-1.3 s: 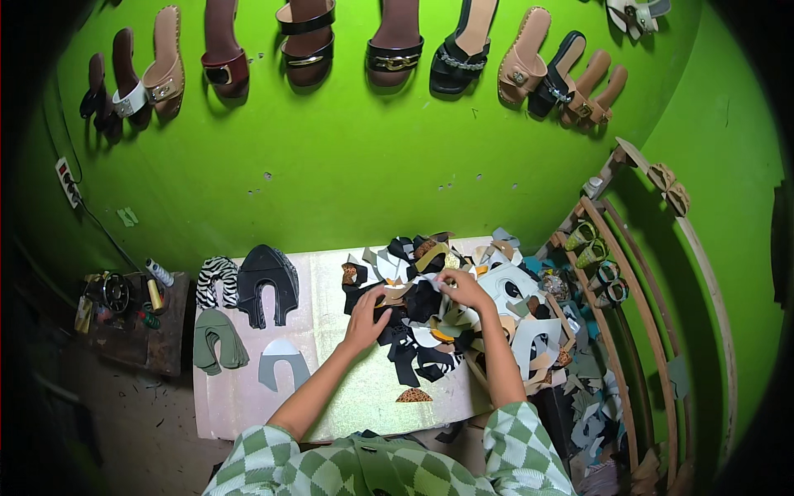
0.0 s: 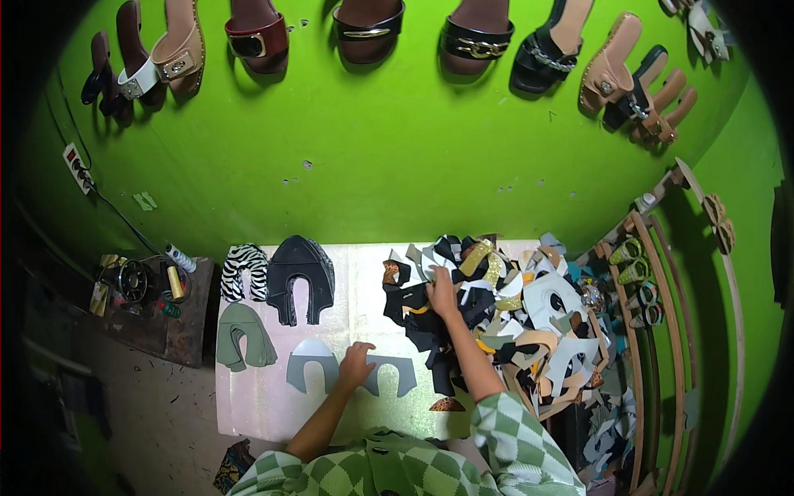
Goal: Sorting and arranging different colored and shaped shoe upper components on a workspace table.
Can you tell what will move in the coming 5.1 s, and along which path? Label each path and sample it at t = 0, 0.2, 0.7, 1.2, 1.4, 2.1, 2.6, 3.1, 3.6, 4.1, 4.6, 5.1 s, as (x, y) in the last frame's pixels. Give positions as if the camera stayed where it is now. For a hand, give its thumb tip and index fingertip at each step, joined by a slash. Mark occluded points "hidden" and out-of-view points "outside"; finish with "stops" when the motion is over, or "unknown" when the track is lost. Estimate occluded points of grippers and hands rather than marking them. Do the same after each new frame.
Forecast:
white toe cap piece: (437, 262) (428, 268) (409, 314) (392, 343) (392, 345) stops
left hand: (373, 366)/(372, 350) (373, 371)/(370, 356) (389, 342)/(385, 331) (379, 346)/(379, 342) (379, 351)/(375, 349) (374, 354)/(369, 352) (380, 374)/(381, 357) (381, 378)/(380, 357) (390, 377)/(387, 358) (387, 377)/(386, 358) (374, 356)/(365, 349) (372, 357)/(365, 355)
right hand: (429, 287)/(432, 269) (433, 282)/(436, 265) (416, 312)/(418, 308) (406, 345)/(411, 342) (407, 351)/(411, 350) (406, 356)/(413, 356) (400, 371)/(393, 357) (416, 373)/(406, 359) (417, 372)/(412, 360) (412, 359)/(415, 352) stops

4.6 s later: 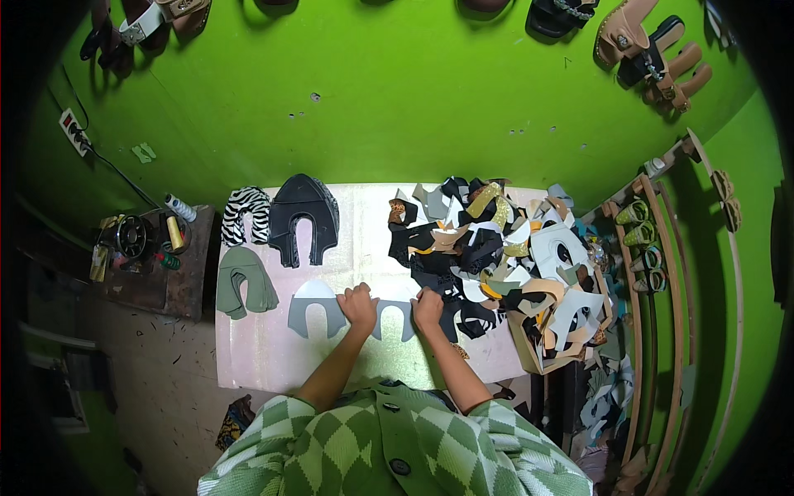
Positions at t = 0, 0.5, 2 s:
grey U-shaped shoe upper piece: (393, 306) (393, 307) (321, 305)
white toe cap piece: (395, 290) (393, 292) (322, 289)
left hand: (377, 298)/(369, 291) (375, 301)/(368, 298) (304, 297)/(299, 296)
right hand: (413, 300)/(419, 298) (410, 302)/(416, 300) (343, 297)/(350, 297)

